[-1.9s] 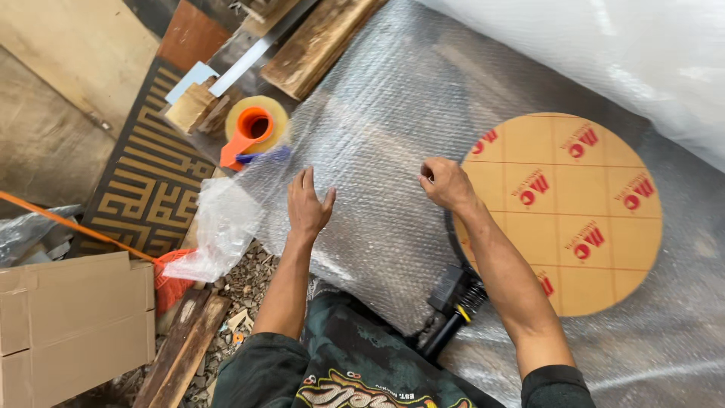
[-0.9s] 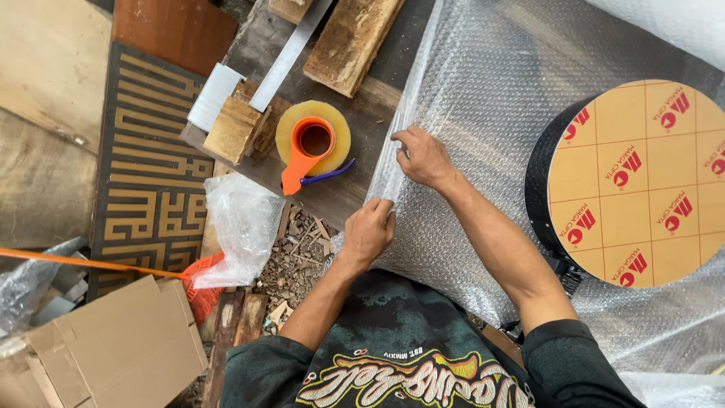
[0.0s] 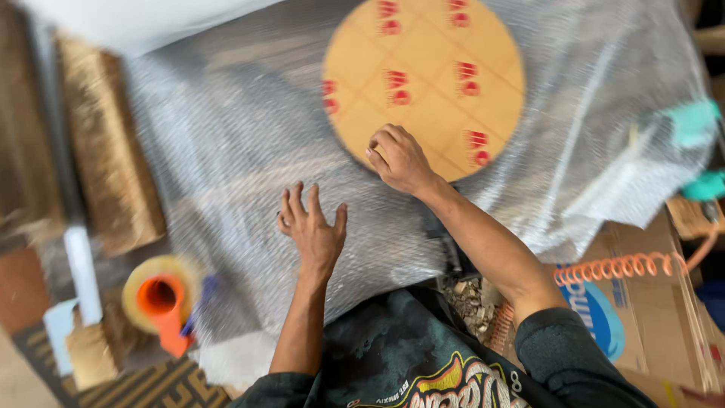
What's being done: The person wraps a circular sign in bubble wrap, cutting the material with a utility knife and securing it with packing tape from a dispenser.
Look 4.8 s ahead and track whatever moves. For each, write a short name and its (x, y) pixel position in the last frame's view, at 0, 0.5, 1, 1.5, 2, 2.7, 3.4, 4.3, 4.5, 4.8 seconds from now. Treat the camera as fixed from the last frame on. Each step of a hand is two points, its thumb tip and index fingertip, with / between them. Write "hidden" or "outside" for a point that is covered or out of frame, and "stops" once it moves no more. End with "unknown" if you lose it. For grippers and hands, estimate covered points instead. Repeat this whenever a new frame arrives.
bubble wrap sheet: (362, 198) (362, 198) (539, 153) (553, 139) (544, 126) (547, 128) (548, 130) (261, 77) stops
yellow and black utility knife: hidden hidden hidden hidden (648, 161) (711, 141) (672, 134) (438, 125) (376, 122) (325, 101)
left hand: (344, 208)/(318, 188) (477, 190)/(466, 163) (487, 165)/(466, 146) (646, 178)/(647, 157) (624, 165)/(627, 144) (649, 169)/(631, 144) (630, 220)/(629, 211) (423, 119)/(421, 117) (348, 119)/(350, 120) (292, 100)/(293, 104)
right hand: (367, 151)/(372, 148) (524, 154)/(533, 143) (611, 165)/(643, 148) (640, 181)/(663, 179) (639, 177)/(655, 169) (704, 162)/(705, 156) (664, 161)/(663, 165) (456, 135)/(461, 145) (390, 122)/(408, 133) (331, 100)/(351, 110)

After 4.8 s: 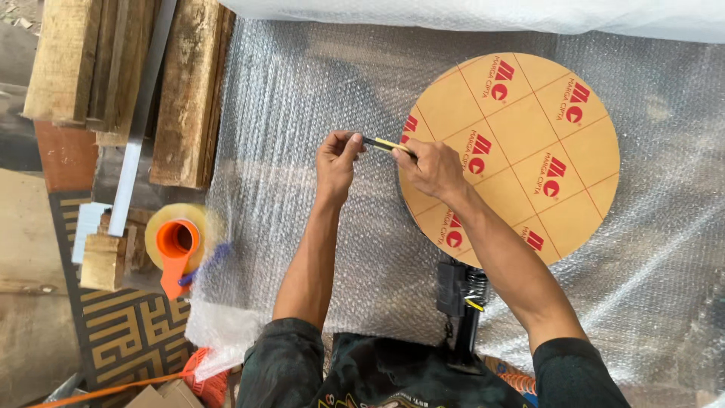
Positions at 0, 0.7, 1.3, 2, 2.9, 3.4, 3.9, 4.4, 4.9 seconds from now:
yellow and black utility knife: (389, 146) (343, 21) outside outside (297, 18) (292, 14) (275, 11) (265, 10) (291, 11)
large bubble wrap roll: (510, 15) outside outside outside outside stops
left hand: (358, 133)/(357, 136) (320, 88)/(296, 61) (322, 98)/(288, 57) (320, 94)/(283, 52) (301, 71)/(271, 36) (305, 77)/(265, 27) stops
right hand: (395, 148)/(411, 162) (350, 36)/(363, 35) outside outside (297, 26)/(316, 40) (298, 18)/(310, 27) (288, 19)/(290, 14) (279, 14)/(281, 16) (303, 12)/(302, 19)

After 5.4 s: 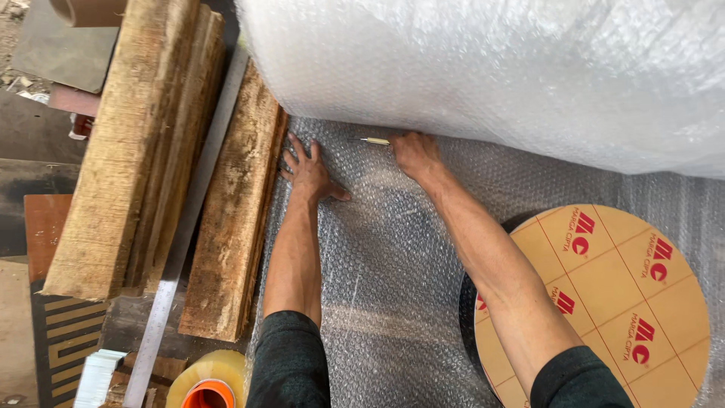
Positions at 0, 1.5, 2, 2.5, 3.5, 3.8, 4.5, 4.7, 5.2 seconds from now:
yellow and black utility knife: (377, 141) (442, 157) (462, 159) (495, 162) (574, 179) (589, 183) (638, 200) stops
left hand: (349, 202)/(314, 144) (422, 205)/(374, 157) (434, 199)/(432, 164) (471, 219)/(461, 168) (493, 197)/(493, 177) (540, 187)/(510, 178) (630, 211)/(572, 204) (618, 203)/(562, 199) (593, 199)/(566, 192)
right hand: (394, 146)/(391, 150) (463, 162)/(452, 163) (481, 159)/(472, 163) (512, 166)/(509, 168) (601, 179)/(593, 184) (616, 186)/(610, 190) (657, 207)/(651, 211) (656, 214)/(649, 215) (652, 216)/(642, 216)

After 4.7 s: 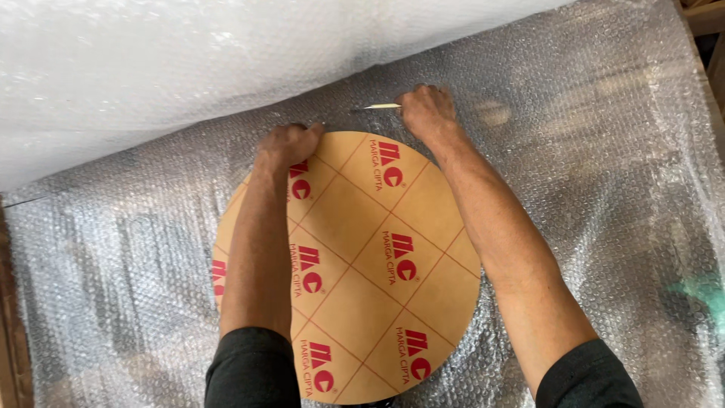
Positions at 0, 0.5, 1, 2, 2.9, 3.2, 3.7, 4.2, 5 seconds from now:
bubble wrap sheet: (198, 272) (198, 272) (198, 272) (198, 272) (198, 272) (198, 272) (477, 241) (478, 239) (479, 246)
yellow and black utility knife: (385, 107) (393, 106) (392, 106) (424, 96) (423, 97) (421, 92) (442, 85) (466, 80) (493, 77)
left hand: (322, 122)/(300, 140) (303, 130)/(297, 132) (393, 127)/(381, 133) (411, 132)/(384, 116) (436, 138)/(423, 113) (427, 140)/(421, 115) (465, 155)/(430, 107) (487, 147)/(448, 102) (502, 161)/(469, 108)
right hand: (403, 107)/(405, 111) (410, 110)/(408, 113) (414, 107)/(412, 112) (442, 100)/(442, 103) (443, 97)/(444, 102) (438, 91)/(438, 96) (460, 85)/(458, 89) (483, 78)/(481, 82) (512, 78)/(508, 79)

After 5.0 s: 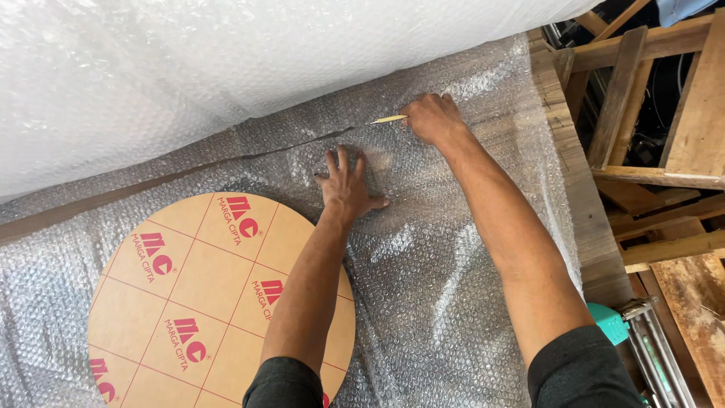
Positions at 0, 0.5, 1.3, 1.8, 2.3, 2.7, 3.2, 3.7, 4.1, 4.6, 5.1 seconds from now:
bubble wrap sheet: (379, 283) (381, 281) (388, 280) (385, 280) (388, 282) (396, 280) (397, 276) (392, 276) (390, 274) (411, 284) (407, 287)
yellow and black utility knife: (391, 119) (412, 117) (441, 113) (451, 109) (460, 110) (460, 109) (466, 105) (473, 104) (483, 104) stops
left hand: (390, 205)/(361, 153) (404, 206)/(374, 148) (416, 210)/(401, 148) (413, 214)/(403, 152) (406, 219)/(395, 157) (457, 185)/(434, 137) (450, 199)/(432, 141) (440, 207)/(424, 147) (439, 207)/(420, 151) (484, 173)/(463, 136) (457, 197)/(452, 145)
right hand: (407, 121)/(406, 121) (428, 119)/(426, 120) (456, 116)/(453, 117) (465, 113)/(462, 113) (475, 112)/(472, 112) (474, 112)/(471, 113) (481, 108)/(476, 108) (491, 105)/(485, 107) (499, 105)/(494, 107) stops

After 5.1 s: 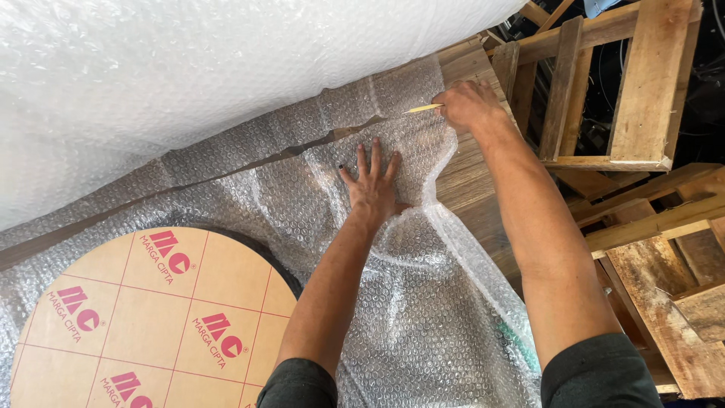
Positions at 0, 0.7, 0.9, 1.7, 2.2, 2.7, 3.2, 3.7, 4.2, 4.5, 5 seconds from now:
round sign with tan printed cover and black bracket: (155, 346) (155, 346) (155, 346) (155, 346) (155, 346) (155, 346) (155, 346) (160, 370) (196, 339) (189, 334) (185, 333)
bubble wrap sheet: (362, 306) (360, 302) (360, 302) (354, 304) (363, 308) (348, 293) (326, 369) outside outside outside outside
yellow and black utility knife: (425, 108) (445, 110) (450, 110) (461, 117) (450, 127) (505, 137) (220, 272) (48, 365) (19, 386) (4, 356) (7, 369)
left hand: (406, 207)/(395, 154) (401, 216)/(388, 162) (394, 217)/(382, 165) (385, 221)/(373, 168) (400, 208)/(376, 165) (298, 232)/(268, 200) (119, 346)/(79, 334) outside/(69, 395) (82, 399)/(67, 371) (67, 383)/(48, 359) outside/(29, 401)
right hand: (439, 108)/(435, 109) (462, 111)/(457, 109) (467, 111)/(462, 108) (477, 120)/(470, 121) (447, 161)/(456, 162) (504, 176)/(529, 150) (242, 297)/(252, 282) (62, 406)/(84, 352) (64, 407)/(49, 371) (54, 370)/(36, 346) (30, 378)/(44, 355)

